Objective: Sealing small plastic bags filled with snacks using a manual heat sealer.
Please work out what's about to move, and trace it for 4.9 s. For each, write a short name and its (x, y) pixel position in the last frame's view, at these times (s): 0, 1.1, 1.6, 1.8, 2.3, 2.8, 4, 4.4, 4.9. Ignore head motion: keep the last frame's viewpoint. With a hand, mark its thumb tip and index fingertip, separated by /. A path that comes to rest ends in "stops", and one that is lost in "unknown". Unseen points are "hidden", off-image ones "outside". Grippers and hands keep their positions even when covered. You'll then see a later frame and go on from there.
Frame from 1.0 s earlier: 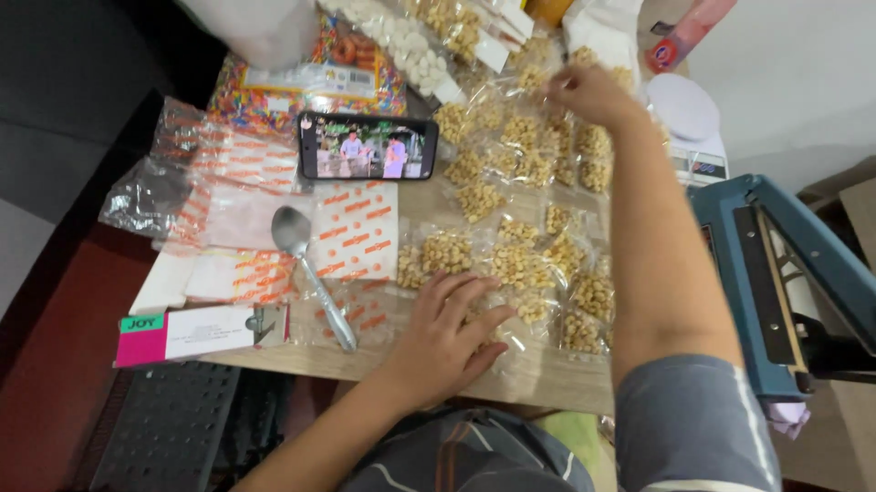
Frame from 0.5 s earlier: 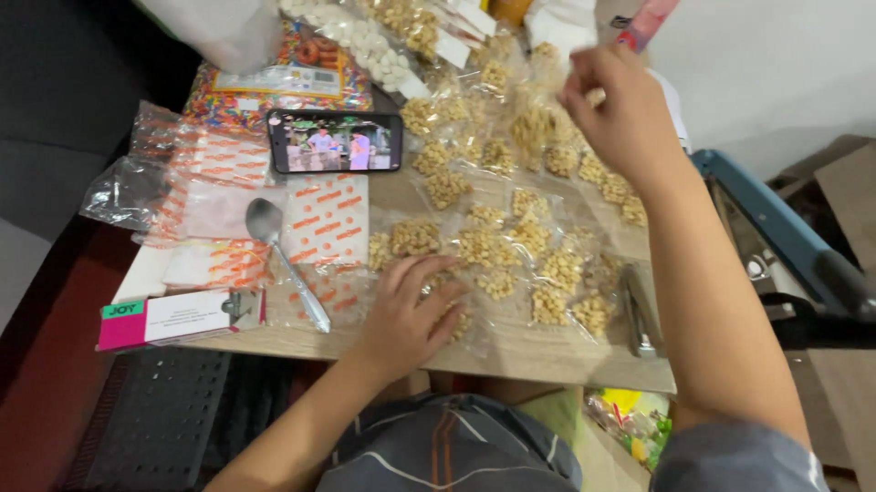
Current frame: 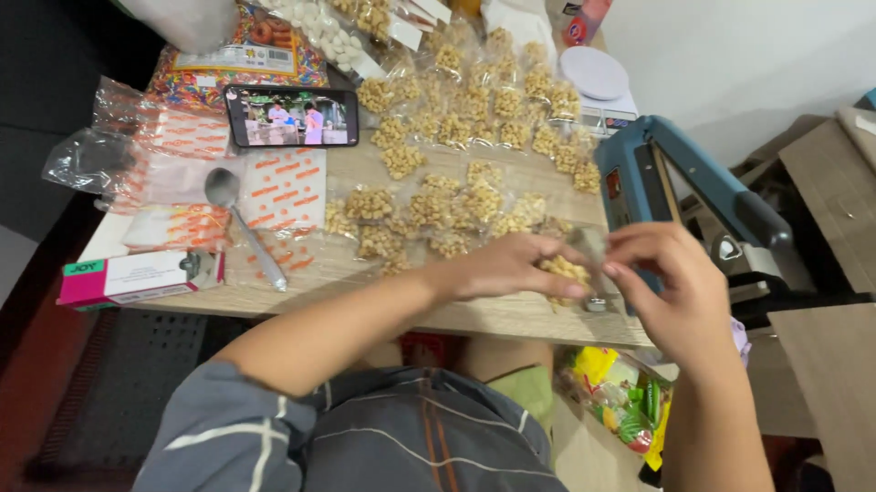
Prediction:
blue manual heat sealer with lever: (671, 184) (671, 184) (697, 197) (685, 198) (678, 198) stops
small clear bag of nuts: (565, 275) (652, 216) (646, 218) (643, 221) (640, 222) (653, 222) hidden (439, 163) (439, 163)
small clear bag of nuts: (375, 96) (375, 96) (375, 96) (375, 96) (375, 96) (375, 96) (375, 96) (406, 89) (464, 76)
left hand: (586, 300)/(591, 265) (672, 208)/(648, 200) (668, 211)/(648, 203) (669, 202)/(646, 205) (656, 197)/(634, 205) (665, 215)/(661, 206) (450, 150)/(453, 139) (391, 72)/(404, 55) (478, 59)/(476, 46)
right hand: (600, 266)/(608, 258) (691, 210)/(717, 198) (743, 222)/(729, 210) (733, 234)/(714, 219) (732, 240)/(714, 226) outside (573, 275)/(566, 268) (574, 272)/(566, 266) (583, 270)/(578, 265)

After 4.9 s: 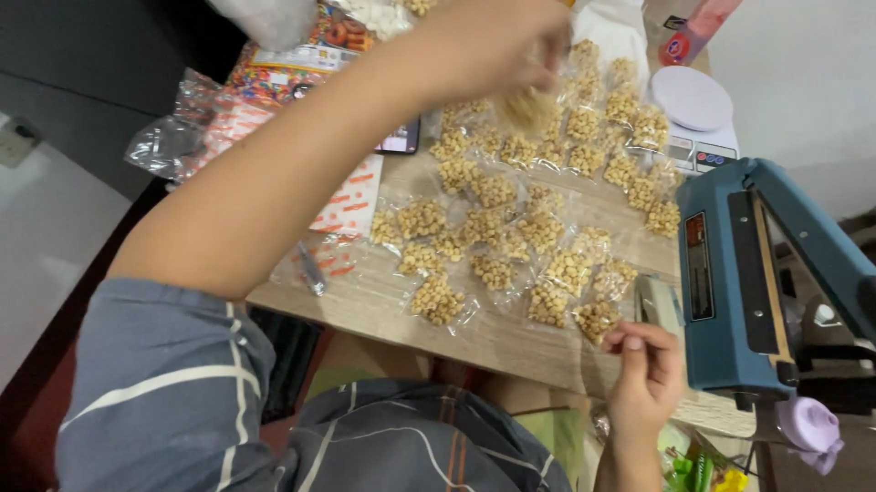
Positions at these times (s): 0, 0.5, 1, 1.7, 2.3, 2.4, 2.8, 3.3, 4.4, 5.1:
small clear bag of nuts: (527, 107) (618, 397) (620, 357) (693, 354) (746, 353) (739, 324) (739, 273) (735, 270) (724, 268) (488, 198)
left hand: (546, 89)/(544, 75) (650, 384)/(651, 377) (629, 347)/(639, 336) (662, 380)/(672, 371) (748, 359)/(748, 339) (732, 327)/(729, 312) (751, 275)/(721, 259) (747, 267)/(729, 266) (735, 263)/(720, 254) (483, 209)/(478, 192)
right hand: (634, 335)/(629, 329) (658, 383)/(672, 376) (671, 371)/(681, 370) (680, 388)/(680, 399) outside outside outside (829, 303)/(835, 273) outside (652, 376)/(687, 346)

